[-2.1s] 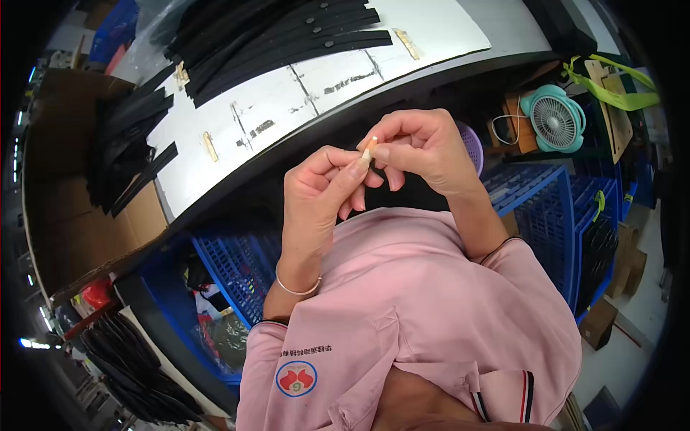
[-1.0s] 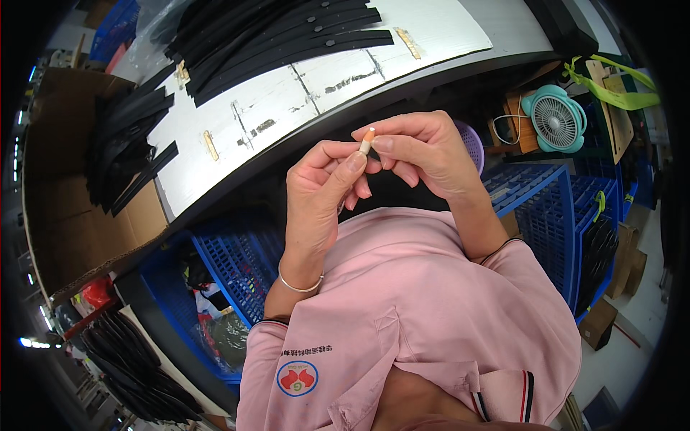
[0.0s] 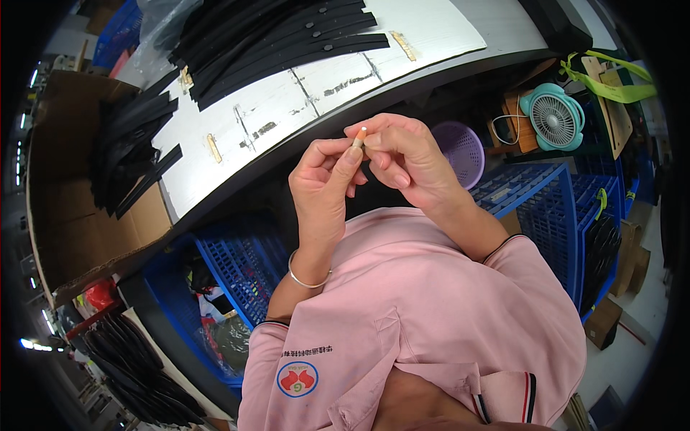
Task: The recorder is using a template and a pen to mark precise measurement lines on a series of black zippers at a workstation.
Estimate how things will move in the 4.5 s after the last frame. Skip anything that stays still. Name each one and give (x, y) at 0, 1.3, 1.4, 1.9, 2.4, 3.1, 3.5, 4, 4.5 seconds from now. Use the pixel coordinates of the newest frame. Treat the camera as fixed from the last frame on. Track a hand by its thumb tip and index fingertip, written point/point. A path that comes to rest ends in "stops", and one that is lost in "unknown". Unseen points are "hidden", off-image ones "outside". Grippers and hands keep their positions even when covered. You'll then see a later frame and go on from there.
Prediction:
right hand: (374, 139)/(351, 136) (367, 133)/(349, 131) (367, 133)/(350, 130) (376, 132)/(353, 124) (372, 131)/(352, 128) (377, 134)/(355, 128) (371, 136)/(351, 133) (367, 141)/(351, 139) (371, 132)/(358, 120)

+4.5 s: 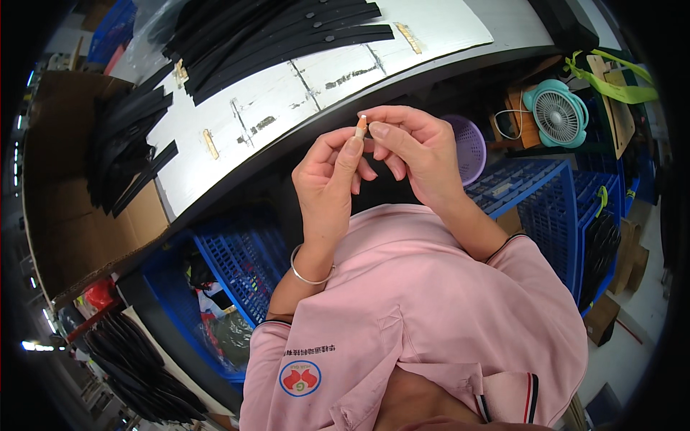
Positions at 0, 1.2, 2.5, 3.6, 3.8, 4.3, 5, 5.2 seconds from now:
marking pen with orange tip and clear barrel: (360, 134) (349, 132) (354, 142) (408, 59) (398, 64) (413, 72) (412, 60) (411, 65)
left hand: (356, 140)/(364, 132) (347, 139)/(353, 122) (350, 150)/(351, 135) (405, 54)/(408, 61) (394, 57)/(404, 65) (408, 73)/(417, 74) (409, 62)/(417, 63) (405, 67)/(413, 66)
right hand: (377, 127)/(362, 114) (370, 133)/(360, 131) (367, 140)/(362, 144) (483, 90)/(486, 88) (476, 75)/(482, 69) (515, 127)/(518, 120) (485, 92)/(483, 91) (486, 98)/(482, 96)

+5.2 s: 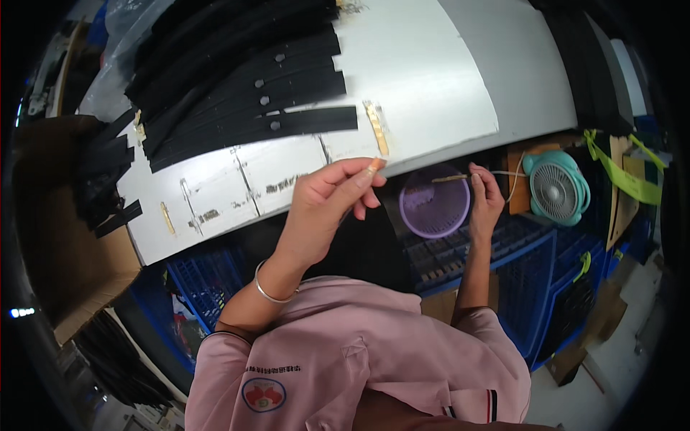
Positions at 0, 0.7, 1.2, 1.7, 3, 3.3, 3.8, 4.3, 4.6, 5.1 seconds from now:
marking pen with orange tip and clear barrel: (373, 168) (279, 266) (270, 278) (278, 278) (271, 276) (259, 269) (250, 263) (272, 271) (248, 264) (248, 270)
thin awl with wooden handle: (457, 178) (294, 265) (279, 279) (288, 282) (289, 274) (264, 279) (255, 276) (254, 278) (253, 279) (253, 285)
left hand: (362, 174)/(378, 165) (273, 272)/(287, 250) (264, 284)/(277, 267) (275, 286)/(284, 270) (267, 277)/(275, 256) (257, 272)/(257, 256) (249, 265)/(245, 253) (268, 268)/(258, 258) (247, 267)/(244, 255) (248, 271)/(245, 261)
right hand: (475, 175)/(471, 170) (311, 266)/(294, 259) (292, 282)/(277, 276) (302, 284)/(291, 282) (292, 284)/(281, 265) (270, 286)/(258, 268) (258, 284)/(245, 263) (276, 280)/(266, 263) (257, 289)/(247, 262) (257, 291)/(246, 269)

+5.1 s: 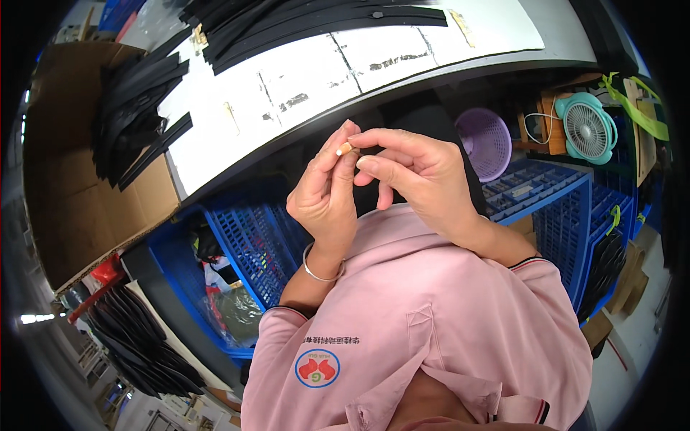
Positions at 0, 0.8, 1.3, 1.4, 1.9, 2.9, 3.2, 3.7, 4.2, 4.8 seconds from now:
marking pen with orange tip and clear barrel: (347, 149) (356, 149) (360, 141) (359, 139) (364, 139) (366, 156) (367, 152) (370, 159) (379, 166) (401, 162)
thin awl with wooden handle: (362, 156) (399, 181) hidden hidden hidden (390, 172) (398, 131) (404, 127) (467, 96) (482, 119)
small orange paper scrap: hidden hidden hidden hidden hidden (375, 132) (376, 138) (382, 137) (447, 98) hidden
left hand: (348, 151)/(345, 137) (349, 147)/(348, 132) (355, 143)/(353, 130) (357, 143)/(354, 130) (362, 147)/(358, 128) (364, 144)/(364, 120) (368, 147)/(365, 122) (369, 149)/(368, 134) (371, 149)/(385, 136) (398, 154)/(405, 133)
right hand: (368, 163)/(353, 138) (371, 153)/(358, 148) (374, 146)/(362, 142) (375, 145)/(363, 141) (380, 140)/(369, 140) (390, 137)/(377, 132) (384, 138)/(378, 133) (393, 132)/(389, 133) (460, 102)/(453, 98) (486, 124)/(485, 118)

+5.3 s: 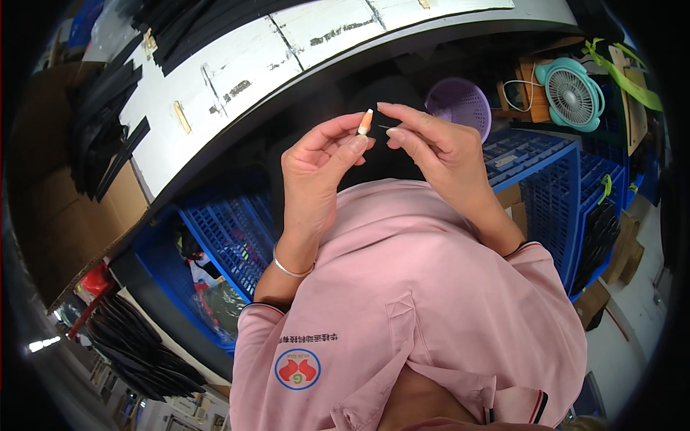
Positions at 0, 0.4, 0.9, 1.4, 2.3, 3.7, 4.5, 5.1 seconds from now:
marking pen with orange tip and clear barrel: (362, 131) (358, 132) (347, 147) (349, 143) (346, 137) (378, 145) (374, 147) (374, 129)
thin awl with wooden handle: (387, 128) (371, 128) (359, 124) hidden hidden hidden hidden hidden
long curled orange paper strip: hidden hidden hidden hidden hidden (434, 93) (476, 111) hidden
left hand: (360, 140)/(358, 114) (364, 143)/(356, 116) (348, 135)/(343, 116) (345, 132)/(335, 106) (343, 133)/(333, 113) (374, 146)/(379, 130) (373, 145)/(380, 133) (375, 114)/(379, 103)
right hand: (401, 131)/(385, 107) (382, 137)/(365, 117) (367, 131)/(353, 114) (362, 132)/(345, 117) (359, 131)/(341, 117) (491, 62)/(484, 46) (483, 112)/(482, 112) (485, 98)/(486, 100)

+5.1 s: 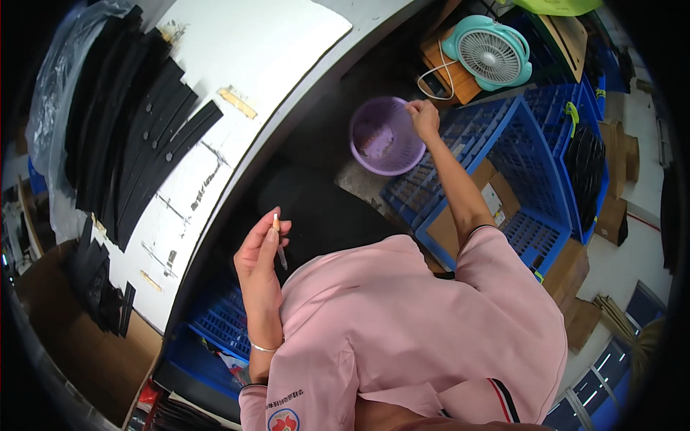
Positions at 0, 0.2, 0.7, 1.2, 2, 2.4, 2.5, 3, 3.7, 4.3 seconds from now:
marking pen with orange tip and clear barrel: (279, 240) (281, 225) (307, 206) (290, 209) (222, 257) (222, 248) (228, 242) (206, 158) (222, 103) (251, 142)
thin awl with wooden handle: hidden (413, 79) (464, 66) hidden hidden hidden hidden hidden hidden hidden
black zipper: (127, 308) (127, 308) (127, 308) (127, 308) (127, 308) (127, 308) (127, 308) (127, 308) (133, 319) (155, 227)
left hand: (273, 228)/(276, 211) (276, 219)/(277, 202) (282, 199)/(282, 185) (264, 210)/(262, 197) (207, 272)/(202, 257) (210, 266)/(204, 250) (213, 261)/(204, 241) (166, 274)/(160, 262) (130, 291)/(126, 289) (186, 181)/(175, 166)
right hand: (406, 107)/(409, 107) (415, 72)/(416, 75) (426, 41)/(425, 39) (329, 182)/(316, 150) (221, 263)/(209, 255) (221, 259)/(212, 247) (220, 257)/(211, 240) (198, 181)/(193, 175) (199, 127)/(193, 114) (215, 144)/(200, 129)

